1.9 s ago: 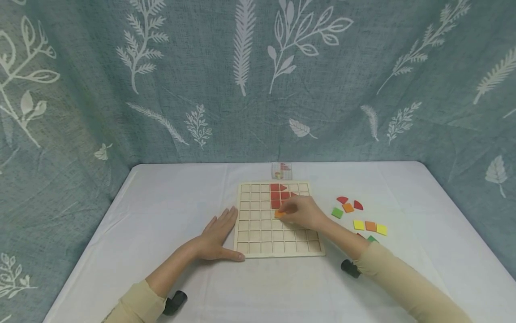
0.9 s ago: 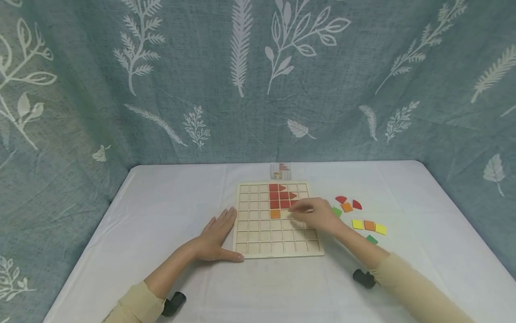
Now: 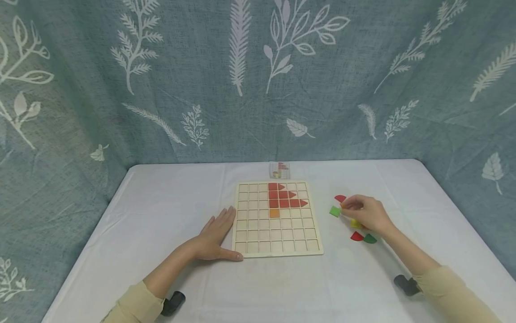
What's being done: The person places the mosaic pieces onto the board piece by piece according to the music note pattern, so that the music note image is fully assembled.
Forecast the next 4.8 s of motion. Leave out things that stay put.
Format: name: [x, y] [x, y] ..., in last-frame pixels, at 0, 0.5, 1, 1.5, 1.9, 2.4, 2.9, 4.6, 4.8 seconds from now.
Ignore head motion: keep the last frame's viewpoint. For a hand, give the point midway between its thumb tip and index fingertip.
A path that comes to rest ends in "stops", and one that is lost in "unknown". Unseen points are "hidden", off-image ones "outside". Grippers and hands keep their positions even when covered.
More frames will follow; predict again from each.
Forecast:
light green square tile: [335, 212] [334, 211] [297, 214] [276, 223] stops
orange square tile: [346, 206] [346, 206] [346, 206] [346, 206] [346, 206] [346, 205] [345, 205] [275, 235] [275, 235]
right hand: [330, 207] [323, 210] [287, 215] [267, 222] [270, 219] [319, 201] [333, 205] [265, 234] [265, 236]

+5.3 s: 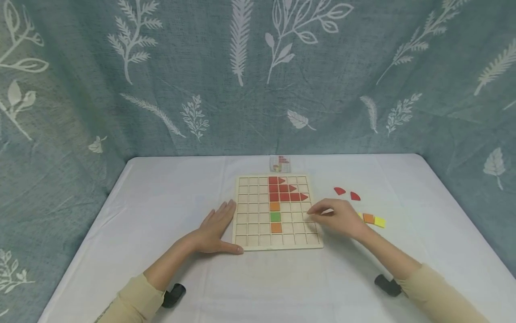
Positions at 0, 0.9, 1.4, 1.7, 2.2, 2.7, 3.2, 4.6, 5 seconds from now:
red quarter-circle tile: [356, 228] [354, 229] [321, 226] [299, 231] [280, 238] stops
yellow square tile: [357, 215] [357, 215] [357, 215] [357, 215] [357, 215] [357, 215] [357, 215] [345, 213] [308, 215]
right hand: [298, 215] [341, 228] [311, 225] [287, 231] [266, 237] [265, 234] [285, 217] [332, 211] [297, 215]

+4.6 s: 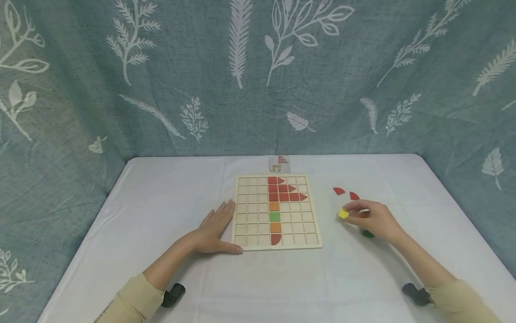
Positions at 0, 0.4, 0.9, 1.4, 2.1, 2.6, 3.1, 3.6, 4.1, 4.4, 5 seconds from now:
yellow square tile: [343, 214] [307, 216] [267, 229] stops
yellow square tile: [378, 223] [378, 223] [378, 223] [378, 223] [378, 223] [379, 223] [379, 222] [353, 220] [297, 228] [270, 239] [264, 242]
right hand: [331, 213] [296, 216] [257, 228] [255, 230] [302, 214] [354, 215] [365, 221] [340, 218] [287, 227] [260, 237] [253, 243]

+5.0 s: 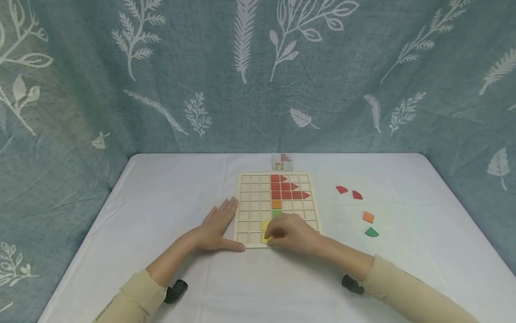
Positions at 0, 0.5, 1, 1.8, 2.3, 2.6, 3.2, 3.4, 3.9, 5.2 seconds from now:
orange square tile: [368, 217] [368, 217] [368, 217] [368, 217] [368, 217] [369, 216] [349, 209] [326, 211] [268, 226] [254, 227]
right hand: [256, 238] [285, 211] [340, 194] [342, 194] [347, 204] [355, 215] [336, 209] [314, 210] [258, 225] [316, 220]

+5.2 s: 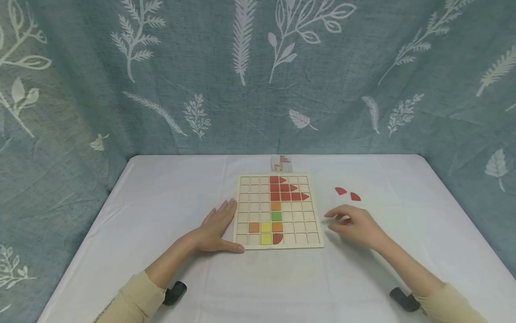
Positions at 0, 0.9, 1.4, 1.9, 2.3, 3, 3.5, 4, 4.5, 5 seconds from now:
green quarter-circle tile: hidden [369, 231] [338, 221] [287, 217] [257, 234] [252, 237] stops
right hand: [315, 220] [355, 229] [328, 220] [277, 217] [247, 235] [243, 237] [244, 237] [306, 196] [342, 194] [342, 196]

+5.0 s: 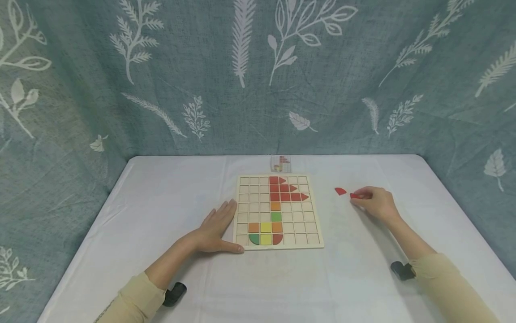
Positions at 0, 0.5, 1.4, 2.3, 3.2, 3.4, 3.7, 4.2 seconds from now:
red quarter-circle tile: [355, 196] [322, 195] [264, 218] [264, 219] [264, 219] [264, 219] [264, 219] hidden
red quarter-circle tile: [340, 191] [340, 191] [340, 191] hidden [339, 192] [333, 189] [308, 193] [260, 214]
right hand: [341, 197] [309, 195] [252, 216] [304, 194] [329, 192] [322, 191] [298, 194] [250, 212]

